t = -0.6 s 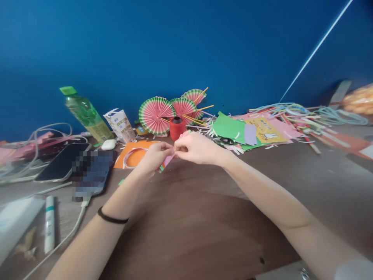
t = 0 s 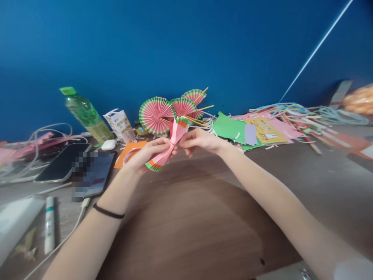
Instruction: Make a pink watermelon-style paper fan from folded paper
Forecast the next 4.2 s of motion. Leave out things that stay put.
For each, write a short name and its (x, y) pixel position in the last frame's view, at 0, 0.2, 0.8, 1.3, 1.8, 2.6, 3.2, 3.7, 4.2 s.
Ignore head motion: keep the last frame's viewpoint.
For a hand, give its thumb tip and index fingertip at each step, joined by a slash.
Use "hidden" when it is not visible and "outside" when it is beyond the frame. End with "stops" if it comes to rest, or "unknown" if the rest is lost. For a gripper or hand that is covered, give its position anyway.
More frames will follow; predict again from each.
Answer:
pink pleated paper with green edges: (173, 144) (175, 148) (189, 173) (181, 162) (169, 159) (177, 138) (179, 154) (176, 159) (177, 158)
left hand: (171, 147)/(170, 147) (175, 152)/(173, 151) (181, 173)/(185, 179) (181, 166)/(182, 164) (175, 151)/(178, 157) (179, 151)/(182, 149) (170, 150)/(176, 150) (173, 153)/(174, 145) (175, 152)/(172, 146)
right hand: (180, 146)/(181, 150) (181, 150)/(181, 153) (189, 165)/(188, 166) (185, 153)/(184, 159) (178, 145)/(180, 151) (182, 134)/(184, 138) (179, 151)/(179, 153) (175, 158)/(177, 159) (176, 155)/(176, 158)

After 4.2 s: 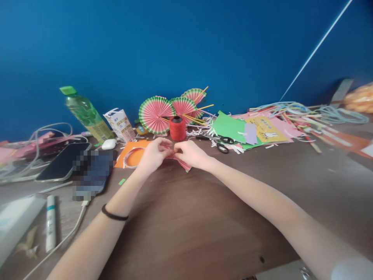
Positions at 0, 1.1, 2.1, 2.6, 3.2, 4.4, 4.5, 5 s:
pink pleated paper with green edges: (177, 157) (170, 156) (177, 159) (181, 165) stops
left hand: (174, 151)/(171, 146) (167, 149)/(168, 148) (173, 157)/(175, 155) (180, 161)/(180, 159) (179, 162)/(181, 159) (182, 162)/(179, 156) stops
right hand: (176, 155)/(176, 158) (171, 154)/(171, 156) (179, 159)/(178, 161) (182, 168)/(181, 170) (180, 169)/(182, 171) (183, 163)/(180, 168) (183, 163)/(180, 167) (182, 160)/(182, 163)

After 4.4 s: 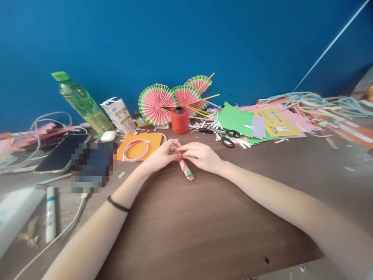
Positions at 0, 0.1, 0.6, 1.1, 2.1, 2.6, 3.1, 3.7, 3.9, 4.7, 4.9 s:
right hand: (184, 157)/(181, 162) (184, 156)/(181, 160) (184, 154)/(183, 157) (183, 153)/(185, 155) (181, 153)/(181, 154) (181, 156)/(188, 145) (186, 147)/(187, 150) (183, 157)/(185, 159) (185, 155)/(185, 158) (185, 153)/(186, 157) (185, 152)/(185, 156)

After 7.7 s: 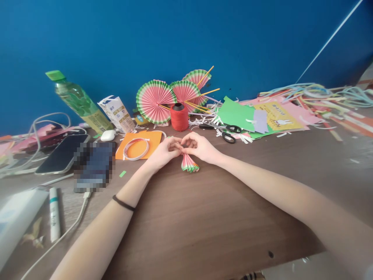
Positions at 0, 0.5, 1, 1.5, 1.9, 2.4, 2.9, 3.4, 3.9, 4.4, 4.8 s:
left hand: (185, 152)/(184, 144) (185, 154)/(186, 140) (189, 156)/(192, 142) (190, 155)/(192, 142) (189, 154)/(188, 145) (189, 151)/(186, 147) (188, 151)/(185, 148) (187, 151)/(184, 147) (187, 148)/(184, 144) (182, 148)/(183, 140) (184, 146)/(182, 140)
right hand: (182, 151)/(183, 146) (183, 152)/(189, 140) (187, 154)/(186, 141) (188, 147)/(186, 140) (187, 145)/(190, 144) (186, 149)/(190, 150) (186, 150)/(189, 152) (185, 153)/(187, 155) (189, 151)/(188, 152) (186, 150)/(188, 150) (185, 151)/(188, 148)

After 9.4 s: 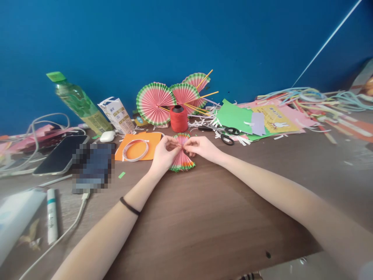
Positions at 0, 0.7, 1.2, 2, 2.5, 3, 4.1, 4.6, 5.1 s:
left hand: (182, 148)/(176, 144) (182, 147)/(176, 144) (179, 146)/(174, 143) (177, 147)/(175, 144) (173, 147)/(177, 149) (178, 145)/(177, 151) (181, 150)/(179, 145) stops
right hand: (184, 149)/(185, 150) (184, 148)/(186, 149) (186, 147)/(187, 149) (191, 147)/(192, 151) (190, 148)/(191, 151) (190, 150)/(192, 152) (187, 151)/(187, 155) stops

